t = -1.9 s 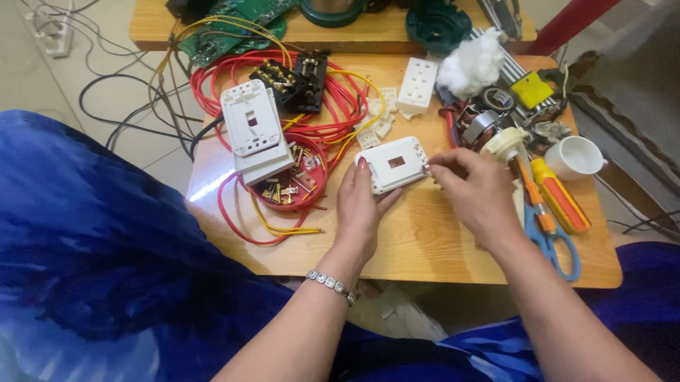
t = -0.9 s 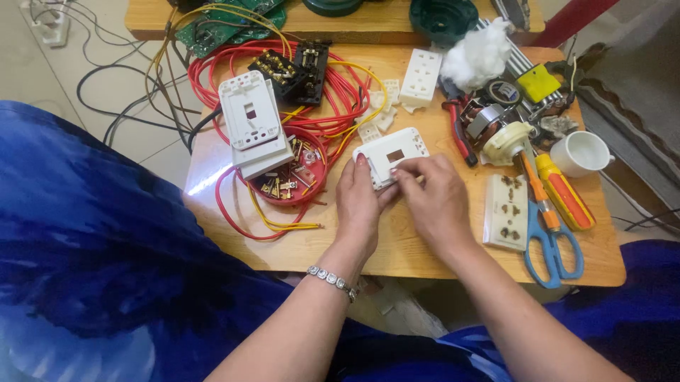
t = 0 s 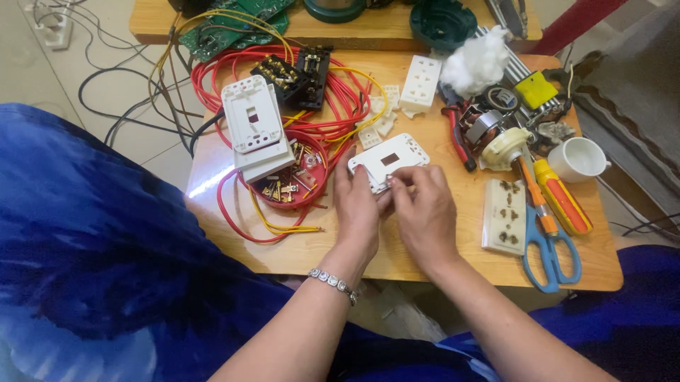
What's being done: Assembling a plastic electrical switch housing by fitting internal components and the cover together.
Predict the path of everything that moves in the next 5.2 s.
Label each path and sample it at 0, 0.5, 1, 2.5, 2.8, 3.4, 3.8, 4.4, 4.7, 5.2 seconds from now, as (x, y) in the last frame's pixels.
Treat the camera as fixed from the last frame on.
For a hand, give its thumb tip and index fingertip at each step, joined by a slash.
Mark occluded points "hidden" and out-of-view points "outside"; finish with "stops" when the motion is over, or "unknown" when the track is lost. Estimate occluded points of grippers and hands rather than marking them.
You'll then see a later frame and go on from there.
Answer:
left hand: (358, 163)/(349, 146) (356, 165)/(348, 146) (358, 164)/(351, 146) (359, 165)/(350, 148) (358, 163)/(349, 147) (356, 164)/(349, 147) (356, 161)/(347, 144) (362, 164)/(349, 148) (373, 160)/(359, 136) (371, 160)/(357, 144)
right hand: (393, 185)/(394, 179) (395, 183)/(397, 178) (402, 180)/(405, 175) (425, 173)/(428, 171) (390, 187)/(395, 181) (386, 184)/(389, 180) (409, 165)/(414, 173) (389, 177)/(390, 187) (409, 170)/(414, 167) (408, 173)/(405, 165)

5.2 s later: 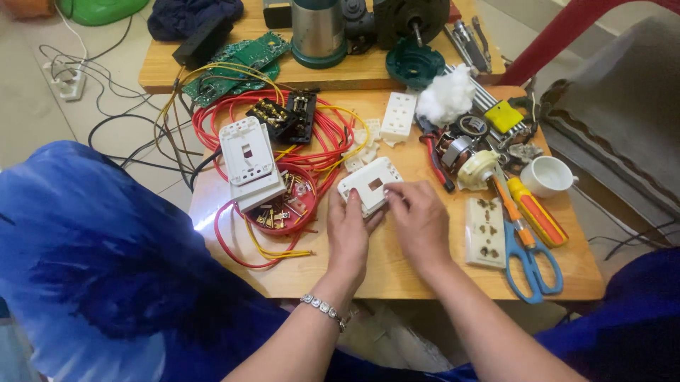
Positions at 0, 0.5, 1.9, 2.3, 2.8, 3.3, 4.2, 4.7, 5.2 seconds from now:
white plastic switch cover with rectangular slot: (371, 186) (378, 191) (384, 183) (379, 188) (394, 194) (383, 194) (389, 209) (394, 206) (388, 211)
left hand: (353, 185)/(342, 172) (355, 187)/(360, 181) (372, 186)/(375, 170) (356, 184)/(369, 181) (382, 195)/(380, 186) (372, 192)/(375, 181) (393, 206)/(380, 181) (399, 207)/(385, 179) (393, 209)/(382, 179)
right hand: (390, 195)/(387, 188) (401, 183)/(402, 179) (408, 164)/(407, 158) (408, 168)/(405, 162) (415, 158)/(415, 157) (400, 167)/(399, 161) (387, 174)/(386, 173) (400, 163)/(403, 163) (377, 177)/(379, 173)

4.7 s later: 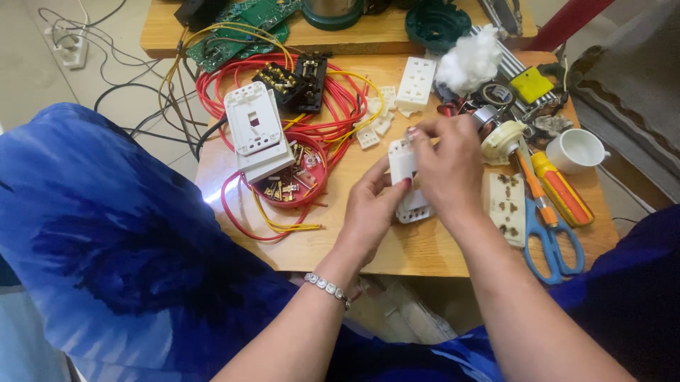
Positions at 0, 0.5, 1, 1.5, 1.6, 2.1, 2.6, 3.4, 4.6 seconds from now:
white plastic switch cover with rectangular slot: (408, 179) (402, 184) (410, 180) (411, 177) (411, 177) (410, 176) (404, 172) (401, 172) (392, 172)
left hand: (414, 181)/(399, 151) (408, 183)/(396, 151) (406, 179)/(394, 150) (407, 177)/(394, 147) (406, 177)/(394, 146) (405, 178)/(393, 147) (399, 173)/(385, 146) (398, 174)/(384, 145) (395, 171)/(377, 144)
right hand: (417, 132)/(420, 132) (392, 148)/(394, 143) (416, 136)/(418, 134) (433, 130)/(435, 132) (424, 132)/(427, 131) (426, 132)/(428, 127) (428, 124)/(425, 120) (410, 137)/(409, 134) (396, 148)/(396, 142)

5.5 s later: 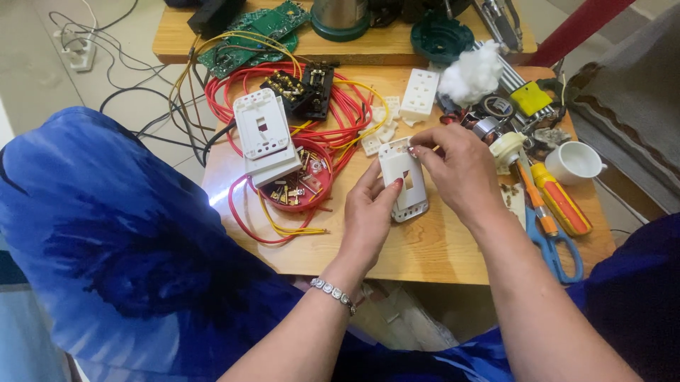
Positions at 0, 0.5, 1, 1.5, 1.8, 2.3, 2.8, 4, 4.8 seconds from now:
white plastic switch cover with rectangular slot: (403, 179) (405, 180) (407, 181) (410, 184) (411, 184) (404, 175) (379, 161) (392, 175) (387, 175)
left hand: (401, 181)/(384, 151) (402, 182)/(386, 153) (405, 183)/(391, 154) (408, 184)/(396, 156) (411, 184)/(396, 156) (397, 177)/(379, 153) (382, 162)/(348, 152) (372, 150)/(381, 139) (365, 160)/(379, 155)
right hand: (417, 149)/(413, 140) (429, 143)/(429, 137) (426, 140)/(423, 134) (431, 140)/(425, 133) (430, 137)/(423, 130) (422, 141)/(420, 139) (403, 152)/(402, 141) (397, 163)/(395, 158) (392, 170)/(390, 163)

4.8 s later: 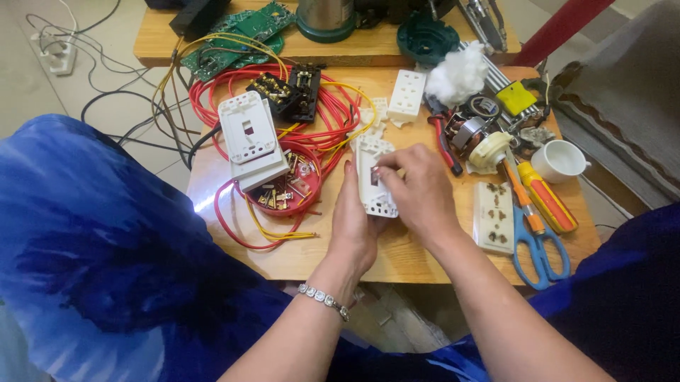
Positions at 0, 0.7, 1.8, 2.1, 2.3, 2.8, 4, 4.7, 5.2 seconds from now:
white plastic switch cover with rectangular slot: (375, 176) (379, 175) (383, 184) (379, 182) (384, 180) (376, 175) (361, 162) (379, 174) (378, 178)
left hand: (353, 161)/(368, 156) (356, 161)/(372, 155) (363, 168)/(388, 170) (360, 165)/(383, 165) (367, 162)/(387, 161) (352, 159)/(379, 160) (328, 149)/(358, 148) (353, 159)/(377, 161) (351, 164)/(378, 167)
right hand: (381, 170)/(378, 164) (381, 164)/(382, 159) (377, 165)/(378, 162) (374, 165)/(375, 164) (383, 158)/(382, 153) (368, 173)/(366, 169) (381, 169)/(381, 167) (391, 157)/(391, 155) (387, 161)/(387, 158)

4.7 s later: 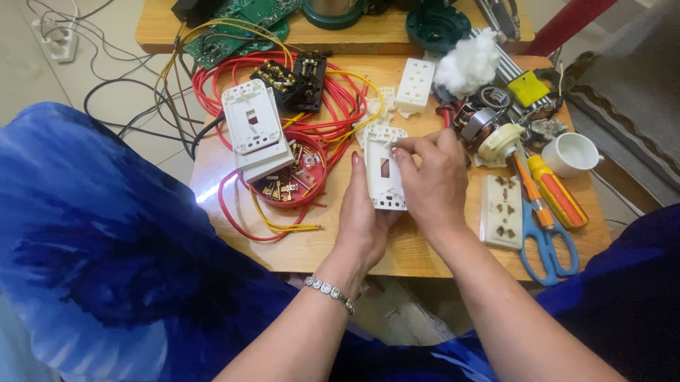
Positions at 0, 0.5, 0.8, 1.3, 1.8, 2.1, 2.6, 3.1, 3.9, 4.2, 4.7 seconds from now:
white plastic switch cover with rectangular slot: (387, 168) (385, 172) (386, 171) (388, 169) (387, 171) (386, 169) (381, 160) (384, 160) (363, 148) (361, 148) (356, 151)
left hand: (360, 152)/(384, 154) (357, 158)/(385, 160) (356, 158)/(388, 162) (357, 155)/(388, 159) (359, 154)/(385, 152) (359, 153)/(388, 151) (351, 142)/(378, 142) (354, 141)/(389, 141) (326, 134)/(369, 126) (328, 139)/(367, 128) (327, 145)/(360, 132)
right hand: (399, 151)/(399, 149) (395, 154)/(395, 152) (404, 153)/(403, 151) (405, 152)/(408, 149) (385, 164)/(387, 159) (384, 162)/(384, 157) (382, 177)/(381, 171) (376, 170)/(376, 163) (378, 193)/(378, 192) (368, 191)/(371, 186) (383, 174)/(385, 173)

